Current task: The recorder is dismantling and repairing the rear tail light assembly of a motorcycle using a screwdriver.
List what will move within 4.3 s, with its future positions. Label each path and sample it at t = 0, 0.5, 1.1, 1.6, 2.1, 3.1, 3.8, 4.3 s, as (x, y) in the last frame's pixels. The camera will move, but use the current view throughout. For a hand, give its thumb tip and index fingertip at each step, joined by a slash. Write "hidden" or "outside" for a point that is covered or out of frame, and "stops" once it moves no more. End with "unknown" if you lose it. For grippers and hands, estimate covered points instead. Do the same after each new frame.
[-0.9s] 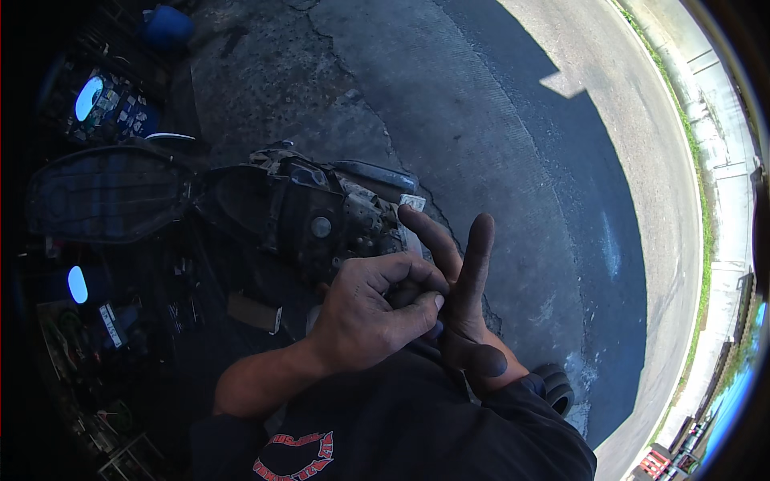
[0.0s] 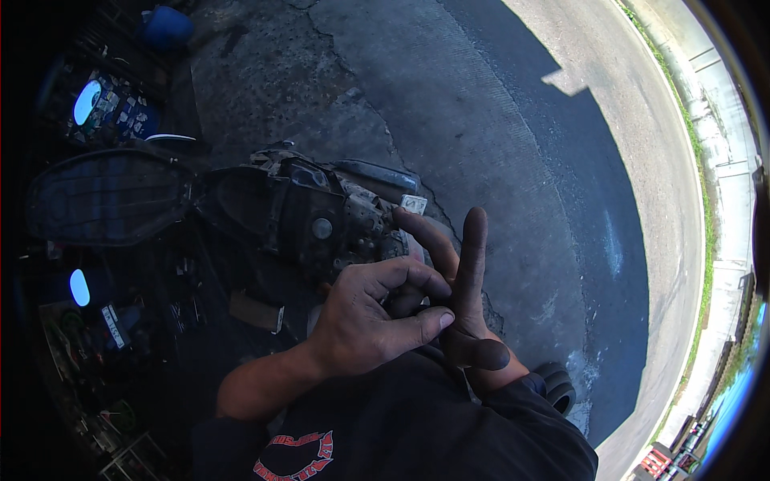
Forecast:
screwdriver with red and black handle: hidden hidden hidden hidden (435, 342) hidden (439, 338) (460, 348)
left hand: (444, 315)/(444, 294) (435, 319)/(445, 300) (428, 307)/(432, 296) (422, 313)/(430, 295) (424, 300)/(433, 291) (441, 313)/(445, 300) (433, 293)/(434, 288) (447, 321)/(468, 296)
right hand: (530, 373)/(479, 203) (513, 362)/(480, 195) (422, 335)/(484, 220) (405, 351)/(464, 226) (512, 388)/(476, 214) (464, 370)/(488, 219) (500, 395)/(482, 227) (553, 373)/(500, 206)

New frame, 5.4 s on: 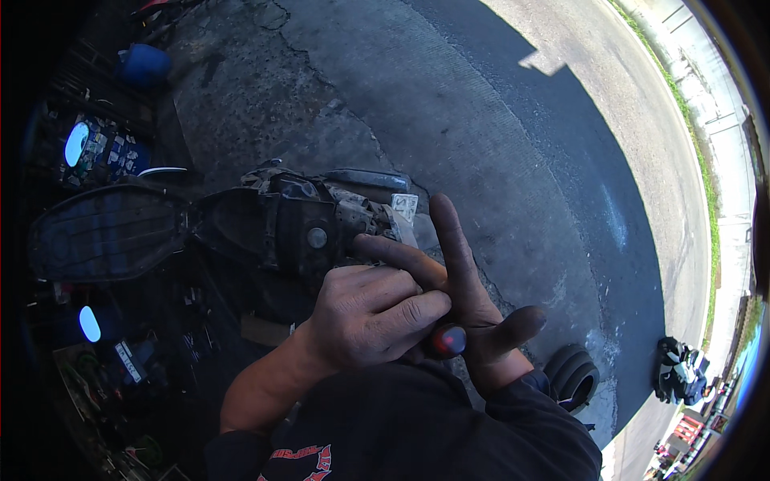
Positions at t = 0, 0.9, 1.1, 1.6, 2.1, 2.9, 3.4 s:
screwdriver with red and black handle: (450, 340) (451, 329) (472, 328) (459, 327) (450, 326) (444, 317) (448, 312)
left hand: (435, 308)/(450, 296) (435, 279)/(443, 265) (352, 202)/(361, 194) (436, 274)/(438, 261) (437, 294)/(445, 276) (425, 298)/(434, 279) (431, 294)/(435, 277)
right hand: (578, 305)/(434, 191) (533, 270)/(408, 225) (573, 251)/(419, 208) (557, 268)/(414, 222) (552, 265)/(410, 222) (544, 255)/(405, 219) (549, 249)/(406, 216)

